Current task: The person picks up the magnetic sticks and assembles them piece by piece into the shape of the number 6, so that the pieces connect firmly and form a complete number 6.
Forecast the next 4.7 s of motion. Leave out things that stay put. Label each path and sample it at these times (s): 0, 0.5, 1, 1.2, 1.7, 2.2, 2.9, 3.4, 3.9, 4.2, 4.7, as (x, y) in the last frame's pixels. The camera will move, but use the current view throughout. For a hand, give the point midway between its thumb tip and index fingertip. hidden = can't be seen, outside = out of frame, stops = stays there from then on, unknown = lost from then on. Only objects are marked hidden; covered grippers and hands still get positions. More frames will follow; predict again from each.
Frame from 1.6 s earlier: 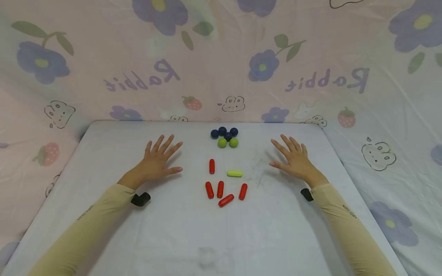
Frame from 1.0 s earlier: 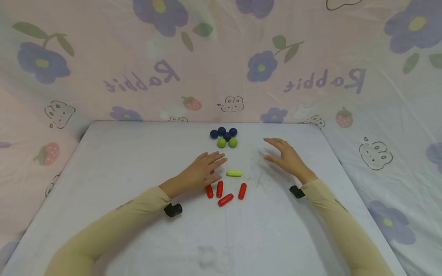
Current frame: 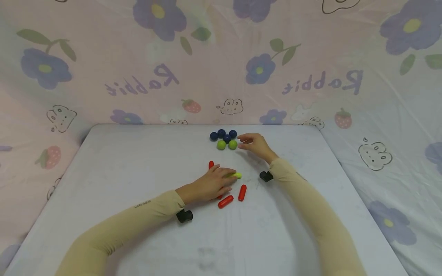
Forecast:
green ball: (233, 145) (232, 144) (232, 144) (232, 144) (233, 145) (238, 148) (248, 155) stops
left hand: (237, 186) (237, 185) (236, 183) (237, 183) (237, 184) (236, 184) (236, 183) (237, 183) (237, 183) (238, 181) (239, 175)
right hand: (240, 142) (236, 142) (234, 142) (234, 142) (234, 143) (240, 147) (250, 154) stops

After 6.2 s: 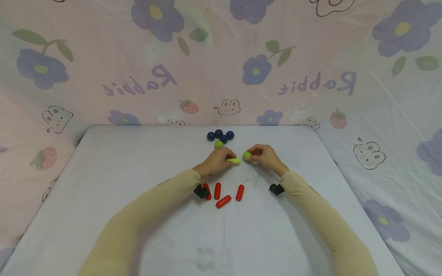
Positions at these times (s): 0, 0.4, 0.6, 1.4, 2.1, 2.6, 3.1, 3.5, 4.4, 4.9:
green ball: (219, 145) (219, 145) (219, 145) (219, 145) (219, 145) (219, 145) (219, 145) (219, 147) (225, 156) (225, 157)
left hand: (237, 161) (238, 157) (239, 156) (236, 153) (221, 142) (222, 144) (221, 145) (222, 147) (227, 156) (228, 157)

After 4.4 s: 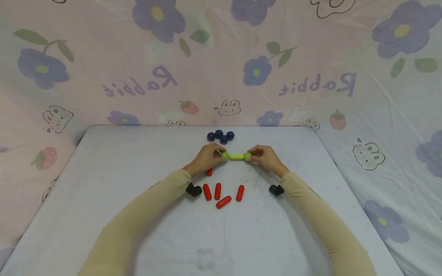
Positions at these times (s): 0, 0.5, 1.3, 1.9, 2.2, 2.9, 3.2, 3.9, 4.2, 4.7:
red magnetic stick: (209, 172) (209, 172) (209, 172) (209, 172) (209, 172) (210, 169) (210, 168) (211, 168) (211, 169) (217, 168)
left hand: (228, 156) (228, 157) (228, 158) (226, 155) (220, 154) (212, 166) (212, 167) (213, 167) (214, 167) (219, 167)

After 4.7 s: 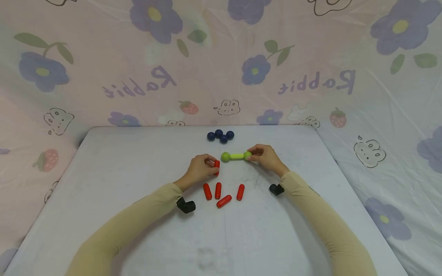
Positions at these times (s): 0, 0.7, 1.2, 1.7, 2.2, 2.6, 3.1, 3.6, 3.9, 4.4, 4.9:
red magnetic stick: (217, 167) (225, 167) stops
left hand: (219, 167) (227, 168) stops
right hand: (249, 155) (249, 155) (249, 155) (249, 155) (249, 156) (249, 156) (248, 154) (240, 135) (237, 130) (233, 131) (233, 132)

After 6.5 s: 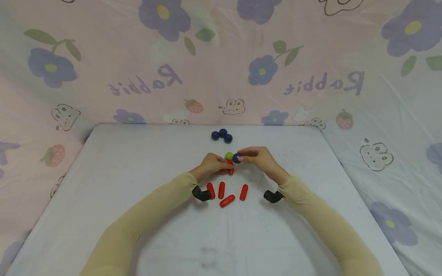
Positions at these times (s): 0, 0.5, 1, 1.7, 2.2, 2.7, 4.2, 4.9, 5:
dark blue ball: (237, 158) (234, 175) (233, 180) (232, 178) stops
red magnetic stick: (222, 189) (222, 189) (222, 189) (222, 189) (222, 189) (222, 189) (223, 189) (233, 189) (235, 191)
left hand: (233, 167) (233, 167) (234, 167) (233, 167) (233, 167) (233, 167) (229, 190) (237, 188) (238, 190)
right hand: (240, 156) (237, 173) (236, 179) stops

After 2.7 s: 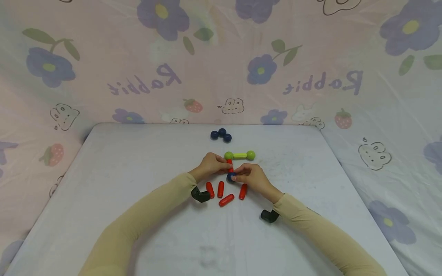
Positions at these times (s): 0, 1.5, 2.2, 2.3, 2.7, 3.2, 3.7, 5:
red magnetic stick: (220, 189) (223, 188) (232, 188) (234, 190) (237, 196) (232, 193) stops
red magnetic stick: (210, 189) (210, 189) hidden hidden hidden hidden hidden (204, 181)
left hand: (232, 167) (228, 190) (236, 187) (237, 189) (240, 195) (235, 193) stops

